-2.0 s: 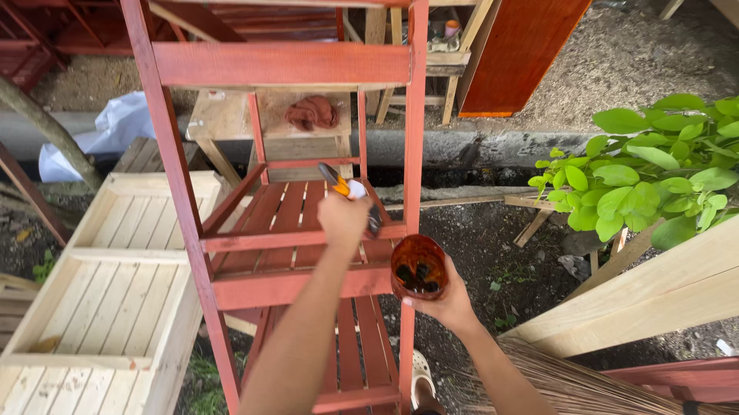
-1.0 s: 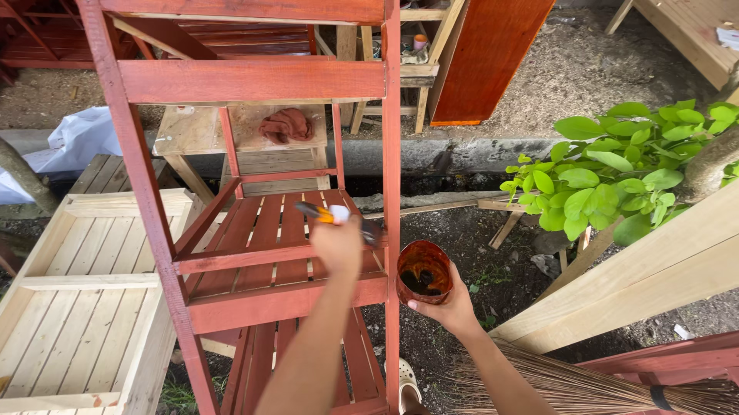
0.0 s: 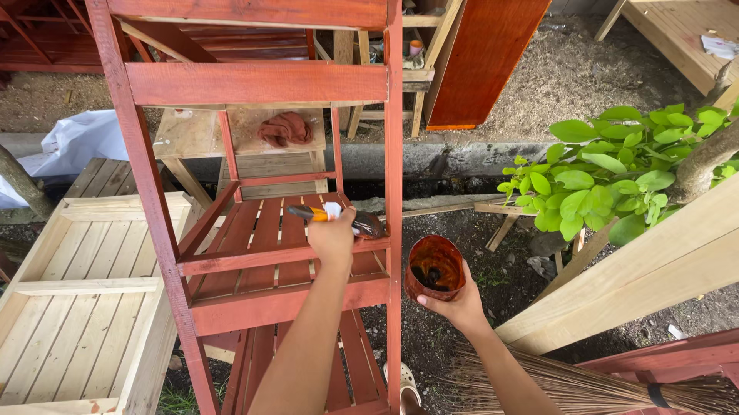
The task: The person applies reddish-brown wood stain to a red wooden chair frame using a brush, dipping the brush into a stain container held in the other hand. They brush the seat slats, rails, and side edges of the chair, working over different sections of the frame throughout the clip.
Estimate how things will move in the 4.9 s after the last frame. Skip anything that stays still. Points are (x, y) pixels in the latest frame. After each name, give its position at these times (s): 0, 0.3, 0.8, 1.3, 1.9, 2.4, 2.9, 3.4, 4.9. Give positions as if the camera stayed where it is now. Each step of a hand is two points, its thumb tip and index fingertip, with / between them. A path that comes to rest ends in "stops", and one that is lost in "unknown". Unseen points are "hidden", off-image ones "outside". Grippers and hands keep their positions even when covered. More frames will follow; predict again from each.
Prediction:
paintbrush with orange and black handle: (335, 216) (347, 218) (337, 136) (338, 144) (337, 147) (343, 155) (355, 204) (346, 197) outside
stained plastic cup of wood stain: (435, 269) (439, 266) (439, 246) (455, 234) (443, 223) (453, 228) (440, 232) (449, 248) (499, 399)
left hand: (357, 212)/(351, 224) (365, 205)/(359, 210) (346, 119)/(347, 123) (347, 128)/(349, 135) (339, 133)/(342, 138) (353, 141)/(351, 147) (366, 198)/(355, 201) (354, 203)/(341, 202) outside
right hand: (420, 299)/(439, 256) (423, 294)/(445, 253) (425, 268)/(441, 237) (442, 255)/(458, 223) (430, 245)/(448, 214) (440, 251)/(456, 222) (426, 258)/(444, 222) (439, 271)/(456, 237) outside/(483, 364)

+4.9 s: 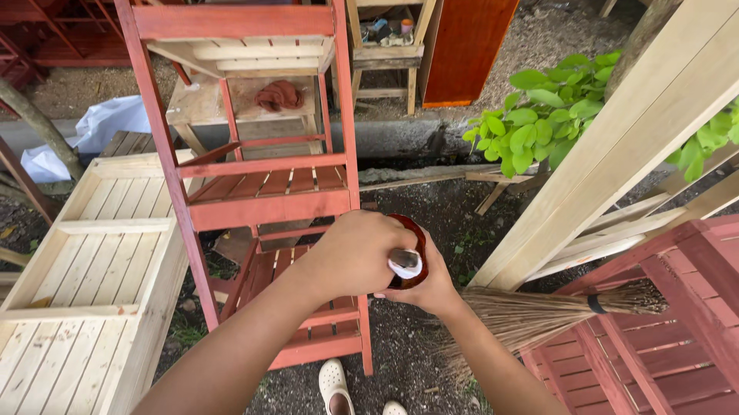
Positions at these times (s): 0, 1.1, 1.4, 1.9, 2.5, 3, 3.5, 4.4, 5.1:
paintbrush with orange and black handle: (404, 262) (286, 276) (267, 288) (202, 285) (207, 228) (215, 215) (227, 207) (194, 184) (282, 180)
stained plastic cup of wood stain: (409, 247) (369, 277) (335, 281) (291, 279) (283, 247) (302, 233) (307, 227) (308, 233) (330, 239)
left hand: (391, 268)/(398, 257) (293, 274)/(286, 262) (263, 285)/(269, 277) (199, 281)/(208, 272) (207, 234)/(205, 213) (220, 217)/(215, 209) (229, 208)/(223, 203) (189, 195)/(187, 188) (289, 197)/(275, 189)
right hand: (378, 295)/(398, 223) (351, 315)/(374, 260) (319, 315)/(343, 263) (275, 313)/(300, 263) (288, 275)/(280, 230) (313, 257)/(295, 221) (318, 251)/(302, 213) (319, 258)/(301, 219) (335, 264)/(329, 223)

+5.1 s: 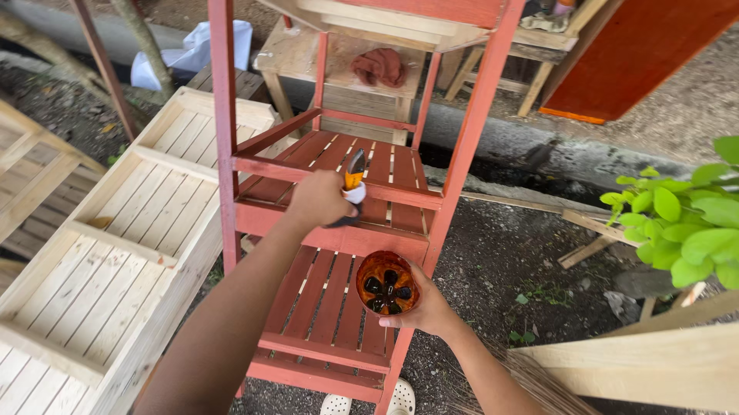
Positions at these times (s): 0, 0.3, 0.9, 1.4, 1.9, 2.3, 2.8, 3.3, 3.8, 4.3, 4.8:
paintbrush with orange and black handle: (352, 191) (332, 192) (312, 188) (403, 210) (429, 207) (428, 212) (269, 176) (374, 220) (397, 233) (393, 216) (396, 212)
stained plastic cup of wood stain: (386, 285) (398, 281) (400, 295) (436, 298) (421, 300) (396, 298) (428, 298) (462, 303) (462, 300) (468, 289) (466, 281)
left hand: (353, 215)/(341, 199) (337, 213)/(328, 195) (319, 209)/(301, 191) (404, 231)/(390, 210) (428, 229)/(421, 211) (416, 223)/(417, 214) (267, 186)/(256, 182) (386, 213)/(382, 211) (399, 218)/(406, 221) (402, 213)/(392, 218) (408, 210)/(397, 215)
right hand: (381, 324)/(390, 261) (385, 319)/(404, 258) (379, 329)/(410, 272) (411, 331)/(445, 277) (405, 338)/(446, 271) (384, 337)/(417, 266) (411, 334)/(438, 274) (439, 337)/(472, 285) (447, 337)/(468, 280) (452, 323)/(474, 271) (450, 317)/(474, 260)

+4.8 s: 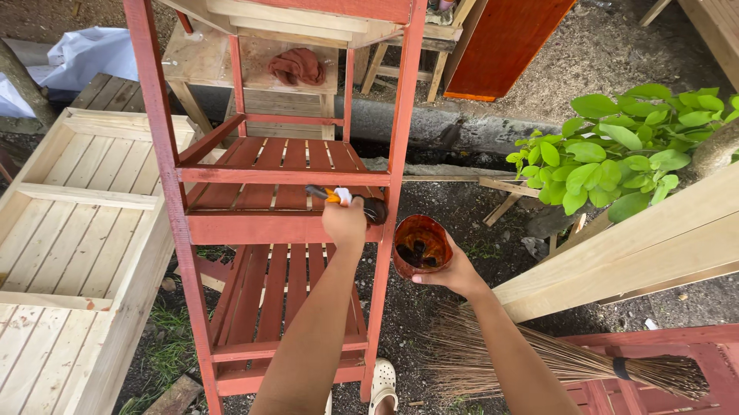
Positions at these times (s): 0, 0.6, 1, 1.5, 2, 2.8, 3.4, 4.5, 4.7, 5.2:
paintbrush with orange and black handle: (346, 199) (353, 188) (293, 183) (345, 126) (342, 124) (349, 118) (201, 108) (208, 134) (181, 204) (332, 215)
stained plastic cup of wood stain: (420, 247) (430, 244) (423, 241) (437, 242) (439, 239) (418, 230) (387, 229) (409, 233) (412, 234) (404, 238)
left hand: (357, 196)/(347, 202) (366, 190)/(353, 194) (300, 193)/(287, 187) (359, 128)/(344, 126) (357, 128)/(352, 136) (348, 129)/(343, 121) (226, 116)/(199, 115) (225, 143)/(195, 146) (197, 200)/(179, 192) (338, 222)/(337, 205)
right hand: (413, 280)/(423, 227) (419, 277)/(433, 226) (412, 274)/(427, 224) (425, 274)/(440, 224) (428, 271)/(442, 220) (407, 264)/(420, 210) (376, 265)/(388, 209) (396, 267)/(412, 215) (399, 267)/(414, 217) (392, 269)/(408, 224)

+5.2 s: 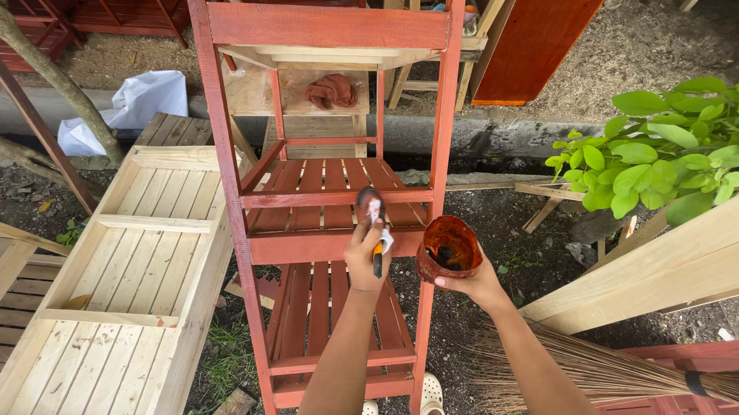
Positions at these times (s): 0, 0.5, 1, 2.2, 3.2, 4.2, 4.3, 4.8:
paintbrush with orange and black handle: (376, 231) (254, 232) (281, 224) (356, 221) (320, 236) (422, 223) (411, 223) (260, 226)
stained plastic cup of wood stain: (448, 250) (419, 252) (417, 255) (438, 256) (454, 250) (463, 266) (457, 262) (410, 255)
left hand: (383, 237)/(382, 221) (265, 222)/(253, 221) (292, 219)/(281, 219) (367, 221)/(358, 216) (333, 230)/(319, 227) (430, 232)/(427, 216) (413, 228)/(415, 213) (268, 222)/(257, 221)
right hand: (438, 281)/(450, 236) (411, 284)/(423, 235) (406, 288)/(419, 238) (428, 287)/(442, 239) (448, 281)/(456, 233) (446, 295)/(468, 253) (441, 293)/(463, 250) (396, 287)/(416, 240)

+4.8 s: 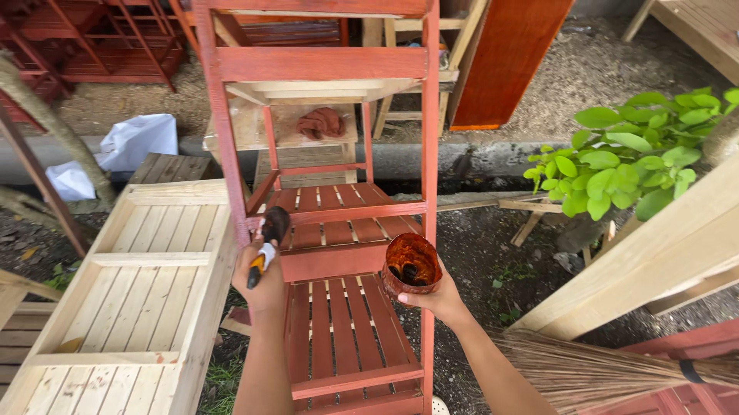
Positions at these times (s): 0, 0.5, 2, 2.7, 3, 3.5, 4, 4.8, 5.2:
paintbrush with orange and black handle: (267, 247) (270, 250) (454, 276) (447, 292) (417, 272) (309, 298) (259, 312) (298, 293) (321, 293)
stained plastic cup of wood stain: (410, 265) (401, 262) (455, 284) (440, 282) (434, 278) (424, 293) (407, 299) (468, 299) (425, 302)
left hand: (274, 243)/(264, 242) (278, 239)/(269, 241) (445, 285)/(458, 275) (438, 297)/(449, 288) (421, 288)/(420, 269) (323, 296)/(312, 291) (270, 309)/(259, 301) (308, 284)/(295, 282) (323, 291)/(316, 280)
right hand: (400, 296)/(414, 251) (393, 294)/(401, 250) (434, 308)/(460, 258) (422, 313)/(446, 263) (412, 307)/(432, 265) (411, 316)/(429, 282) (393, 326)/(410, 287) (455, 326)/(470, 287) (413, 328)/(427, 289)

